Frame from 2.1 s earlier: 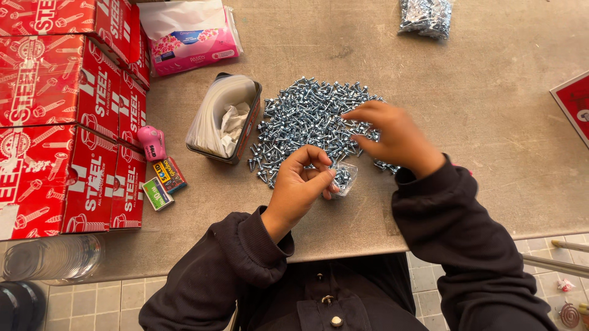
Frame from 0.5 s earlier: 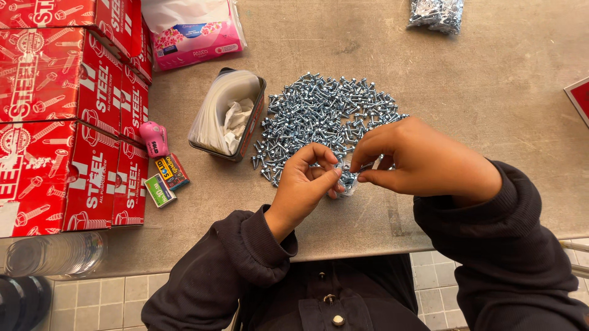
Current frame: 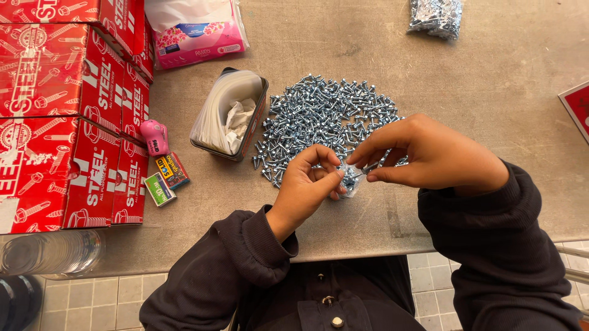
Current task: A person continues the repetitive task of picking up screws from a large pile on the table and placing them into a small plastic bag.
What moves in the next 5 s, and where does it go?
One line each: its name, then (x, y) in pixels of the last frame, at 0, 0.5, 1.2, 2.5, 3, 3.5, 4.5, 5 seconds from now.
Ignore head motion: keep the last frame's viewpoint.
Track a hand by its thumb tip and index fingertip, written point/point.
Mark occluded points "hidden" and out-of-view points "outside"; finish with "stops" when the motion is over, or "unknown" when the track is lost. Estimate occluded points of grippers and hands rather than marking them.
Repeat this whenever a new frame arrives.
small clear plastic bag of screws: (349, 179) (348, 183) (346, 183) (359, 197) (364, 194) (360, 185) (360, 182) (353, 177)
left hand: (344, 171)/(336, 165) (347, 170)/(337, 165) (342, 173)/(332, 165) (345, 195)/(354, 190) (353, 202)/(361, 199) (349, 193)/(359, 191) (361, 198)/(361, 153) (360, 195)/(354, 152)
right hand: (368, 181)/(348, 165) (359, 183)/(338, 178) (373, 190)/(366, 198) (372, 184)/(368, 191) (359, 147)/(346, 134) (354, 136)/(350, 138) (352, 143)/(351, 140) (366, 143)/(365, 133)

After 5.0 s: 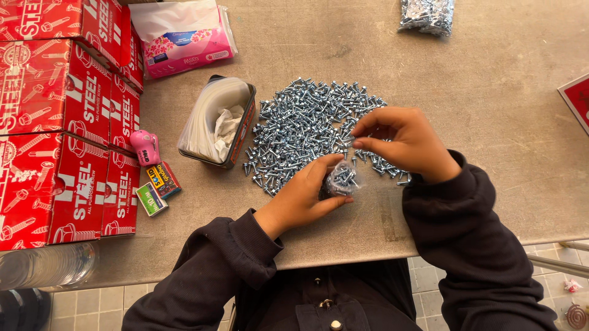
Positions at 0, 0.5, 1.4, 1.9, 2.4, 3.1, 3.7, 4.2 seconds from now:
right hand: (354, 145)/(352, 135) (346, 160)/(348, 157) (352, 149)/(349, 145) (355, 142)/(354, 139) (355, 167)/(352, 167) (350, 150)/(349, 141) (358, 157)/(357, 145) (357, 165)/(356, 155)

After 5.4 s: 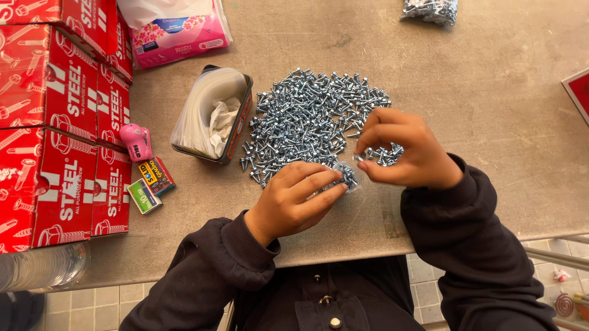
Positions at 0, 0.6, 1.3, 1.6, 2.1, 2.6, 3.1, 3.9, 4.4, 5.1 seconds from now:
right hand: (356, 163)/(359, 154) (356, 126)/(345, 113) (347, 128)/(343, 122) (349, 129)/(344, 121) (346, 176)/(345, 176) (364, 177)/(353, 175) (347, 133)/(348, 130) (344, 170)/(345, 177) (365, 162)/(354, 166) (347, 133)/(350, 132)

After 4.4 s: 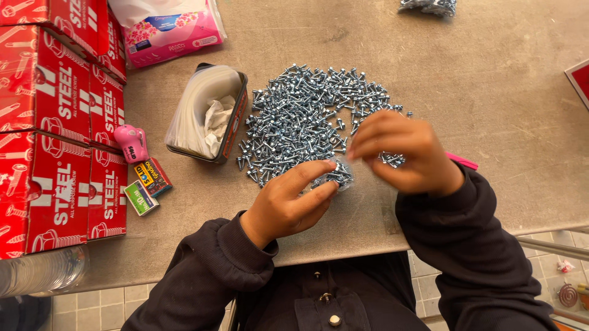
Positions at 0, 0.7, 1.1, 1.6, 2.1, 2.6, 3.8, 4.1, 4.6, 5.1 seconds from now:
small clear plastic bag of screws: (339, 175) (341, 176) (340, 176) (331, 178) (340, 176) (341, 176) (340, 175) (337, 175) (337, 178) (352, 194)
left hand: (331, 189)/(336, 186) (333, 192)/(337, 188) (331, 192)/(337, 188) (332, 192)/(337, 188) (332, 190)/(334, 187) (331, 190)/(335, 186) (330, 190)/(335, 187) (329, 190)/(334, 186) (329, 190)/(335, 184) (339, 192)/(332, 200)
right hand: (361, 159)/(350, 164) (344, 129)/(347, 128) (352, 132)/(350, 130) (338, 176)/(338, 180) (367, 136)/(361, 136) (353, 134)/(354, 128) (353, 126)/(353, 125) (347, 181)/(347, 177) (346, 187)/(343, 182) (383, 183)/(369, 196)

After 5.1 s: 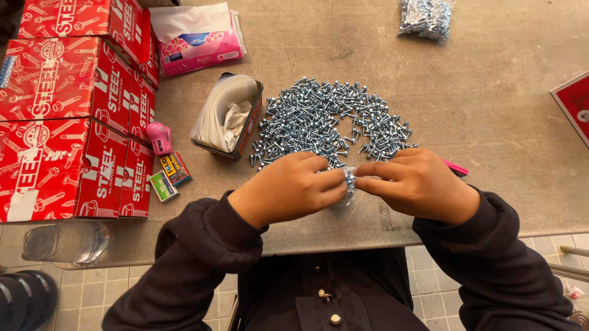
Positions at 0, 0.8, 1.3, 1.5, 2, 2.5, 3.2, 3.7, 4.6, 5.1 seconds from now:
small clear plastic bag of screws: (350, 182) (355, 212) (352, 207) (354, 202) (354, 197) (353, 194) (349, 186) (357, 186) (352, 188) (357, 178)
left hand: (338, 180)/(332, 187) (335, 200)/(339, 211) (338, 196)/(336, 206) (344, 215)/(338, 212) (347, 190)/(350, 190) (344, 176)/(343, 177) (337, 163)/(339, 171) (337, 166)/(348, 170) (333, 169)/(339, 169) (339, 163)/(342, 161)
right hand: (377, 173)/(364, 185) (373, 197)/(370, 190) (362, 188)/(362, 186) (365, 185)/(358, 179) (375, 184)/(383, 186) (383, 176)/(390, 180) (383, 167)/(386, 170) (390, 169)/(394, 171) (391, 166)/(390, 169) (397, 161)/(393, 160)

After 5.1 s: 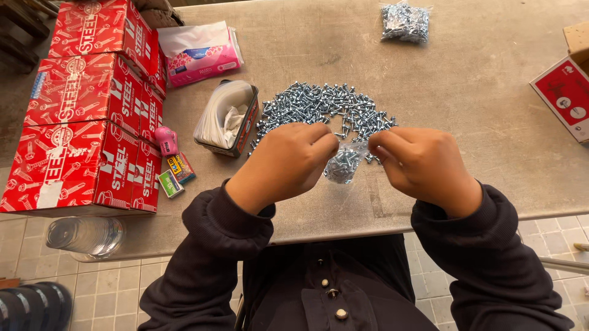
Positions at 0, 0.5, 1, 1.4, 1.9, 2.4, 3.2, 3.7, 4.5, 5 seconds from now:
small clear plastic bag of screws: (343, 165) (340, 172) (336, 176) (339, 176) (349, 181) (344, 181) (333, 180) (334, 180) (333, 186) (327, 210)
left hand: (326, 151)/(328, 149) (331, 155)/(329, 154) (342, 166)/(339, 152) (343, 174)/(339, 152) (343, 179)/(348, 171) (341, 170)/(341, 168) (334, 162)/(337, 166) (338, 167)/(334, 150) (334, 174)/(319, 158) (328, 177)/(315, 147)
right hand: (378, 148)/(375, 147) (338, 186)/(337, 143) (344, 170)/(344, 150) (350, 165)/(352, 161) (354, 165)/(358, 164) (359, 168)/(362, 152) (340, 181)/(342, 156) (345, 162)/(350, 157) (339, 172)/(342, 153) (334, 187)/(332, 165)

